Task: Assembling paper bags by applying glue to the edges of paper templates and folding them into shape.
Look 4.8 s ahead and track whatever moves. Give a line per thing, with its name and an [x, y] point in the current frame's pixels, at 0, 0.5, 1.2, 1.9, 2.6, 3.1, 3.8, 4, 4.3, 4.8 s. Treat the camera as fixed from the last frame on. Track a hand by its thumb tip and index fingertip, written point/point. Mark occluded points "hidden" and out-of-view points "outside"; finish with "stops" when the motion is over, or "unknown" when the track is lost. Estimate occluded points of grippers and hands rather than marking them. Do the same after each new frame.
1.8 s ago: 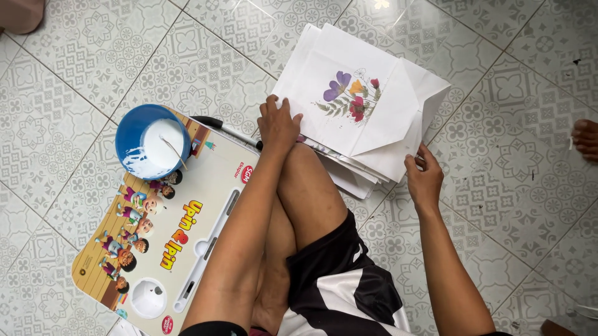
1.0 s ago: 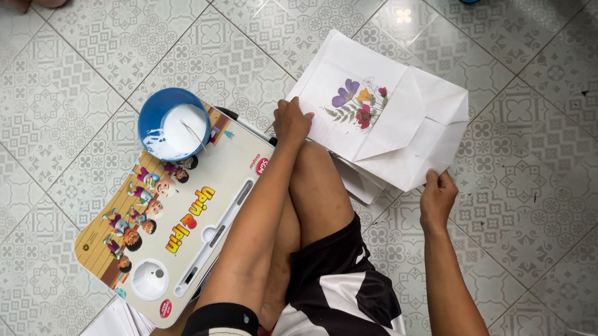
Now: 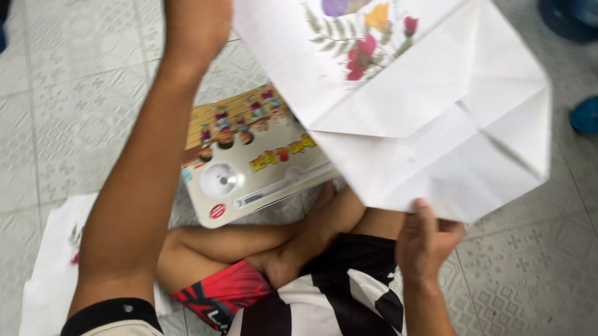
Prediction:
white paper bag with flower print: [397, 84] [211, 145] [218, 146] [227, 149] [226, 139] [228, 137] stops
thin glue applicator stick: [346, 75] [346, 75] [346, 75] [346, 75] [346, 75] [346, 75] [316, 71] [305, 78] [313, 74] [320, 86]
left hand: outside [118, 95]/[115, 87] [164, 116]/[162, 106] [224, 204]/[214, 170] [232, 157]/[219, 135] [214, 171]/[203, 155] [207, 164]/[202, 149] stops
right hand: [425, 206]/[443, 199] [247, 238]/[260, 219] [251, 284]/[263, 284] [271, 193]/[253, 160] [229, 168]/[229, 123] [277, 150]/[278, 128] [316, 85]/[308, 77] [303, 95]/[291, 87] [319, 92]/[319, 84] [322, 99]/[324, 104]

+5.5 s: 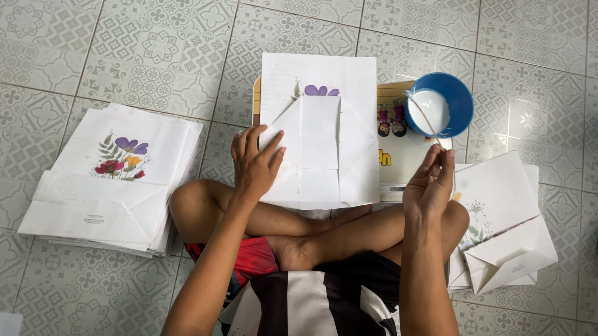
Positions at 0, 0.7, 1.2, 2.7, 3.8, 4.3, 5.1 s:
thin glue applicator stick: [423, 116] [300, 131] [294, 132] [285, 136] [365, 110] [376, 129] [381, 133]
right hand: [453, 152]/[446, 153] [337, 135]/[337, 141] [329, 132]/[328, 139] [309, 141]/[310, 143] [404, 126]/[401, 130] [408, 143]/[406, 148] [413, 145]/[411, 152]

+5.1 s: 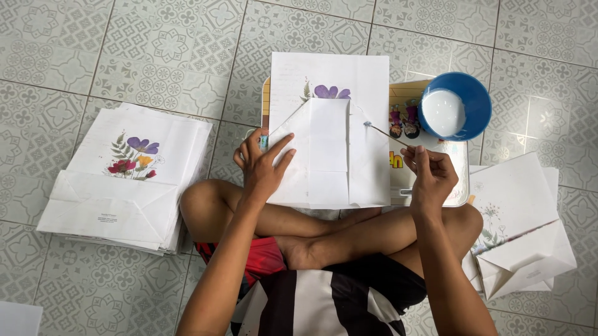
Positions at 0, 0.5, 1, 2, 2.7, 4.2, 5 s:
white paper bag with flower print: [329, 131] [329, 130] [327, 130] [326, 131] [324, 129] [332, 113] [331, 110]
thin glue applicator stick: [388, 135] [375, 118] [401, 150] [386, 113] [320, 96] [342, 88] [341, 90]
left hand: [294, 151]/[294, 135] [294, 151]/[293, 136] [293, 150]/[292, 135] [298, 156]/[272, 122] [305, 166]/[291, 148] [358, 150]/[362, 129] [320, 131]/[314, 106]
right hand: [421, 148]/[419, 155] [409, 131]/[408, 135] [435, 166]/[434, 174] [433, 132]/[428, 136] [366, 95]/[360, 102] [380, 83]/[370, 89] [383, 82]/[375, 87]

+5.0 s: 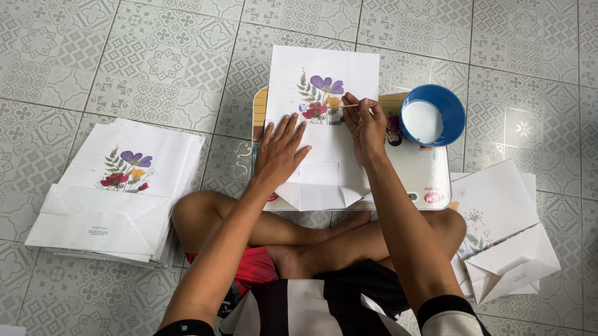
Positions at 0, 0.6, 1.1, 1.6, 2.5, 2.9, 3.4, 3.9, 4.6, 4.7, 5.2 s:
white paper bag with flower print: [320, 126] [321, 125] [316, 114] stops
thin glue applicator stick: [330, 107] [344, 100] [349, 154] [369, 181] [390, 171] [384, 180] [368, 193] [397, 166] [367, 196] [370, 190] [389, 172]
left hand: [311, 146]/[304, 123] [311, 145]/[304, 126] [307, 138]/[297, 116] [303, 175]/[298, 121] stops
right hand: [369, 100]/[361, 104] [384, 97]/[376, 102] [391, 154]/[382, 156] [418, 188]/[410, 187] [430, 171]/[422, 172] [418, 191]/[407, 191] [411, 197]/[403, 196] [439, 178]/[430, 175] [403, 197]/[397, 199] [409, 193]/[401, 194] [429, 182]/[417, 179]

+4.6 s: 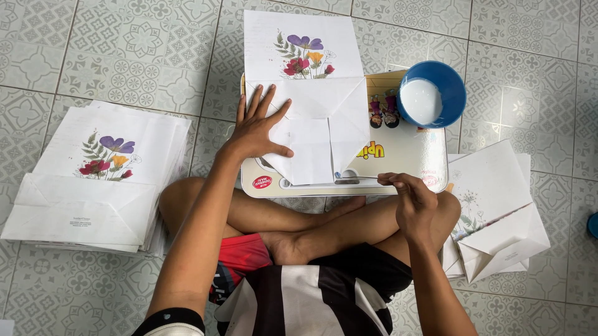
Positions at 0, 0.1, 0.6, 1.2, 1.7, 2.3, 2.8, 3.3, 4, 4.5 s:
thin glue applicator stick: [360, 176] [363, 171] [382, 152] [348, 182] [304, 173] [271, 148] [300, 173] [301, 176] [273, 156] [307, 184]
left hand: [294, 155]/[290, 101] [294, 156]/[289, 102] [294, 156]/[288, 101] [293, 154]/[288, 98] [279, 151]/[294, 108] [282, 151]/[293, 112] [278, 148]/[289, 111] [278, 149]/[289, 111] [278, 149]/[288, 112] [288, 144]/[291, 113]
right hand: [396, 177]/[390, 179] [402, 173]/[394, 174] [422, 161]/[410, 158] [387, 191]/[378, 192] [329, 171]/[322, 171] [293, 146]/[285, 148] [331, 174]/[323, 176] [325, 181]/[323, 181] [293, 161]/[290, 161] [340, 193]/[335, 192]

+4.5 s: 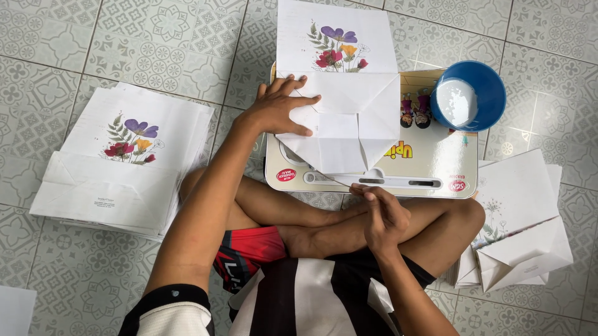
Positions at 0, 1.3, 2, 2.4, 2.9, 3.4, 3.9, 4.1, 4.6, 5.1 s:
thin glue applicator stick: [332, 179] [342, 186] [340, 192] [348, 186] [370, 185] [346, 186] [480, 119] [471, 120] [464, 112] [471, 101]
right hand: [366, 190]/[361, 189] [376, 196]/[373, 194] [358, 205]/[357, 202] [380, 197]/[376, 193] [385, 203]/[385, 203] [365, 207]/[366, 206] [506, 144]/[505, 139] [499, 139]/[498, 133] [491, 128]/[493, 124] [505, 122]/[501, 115]

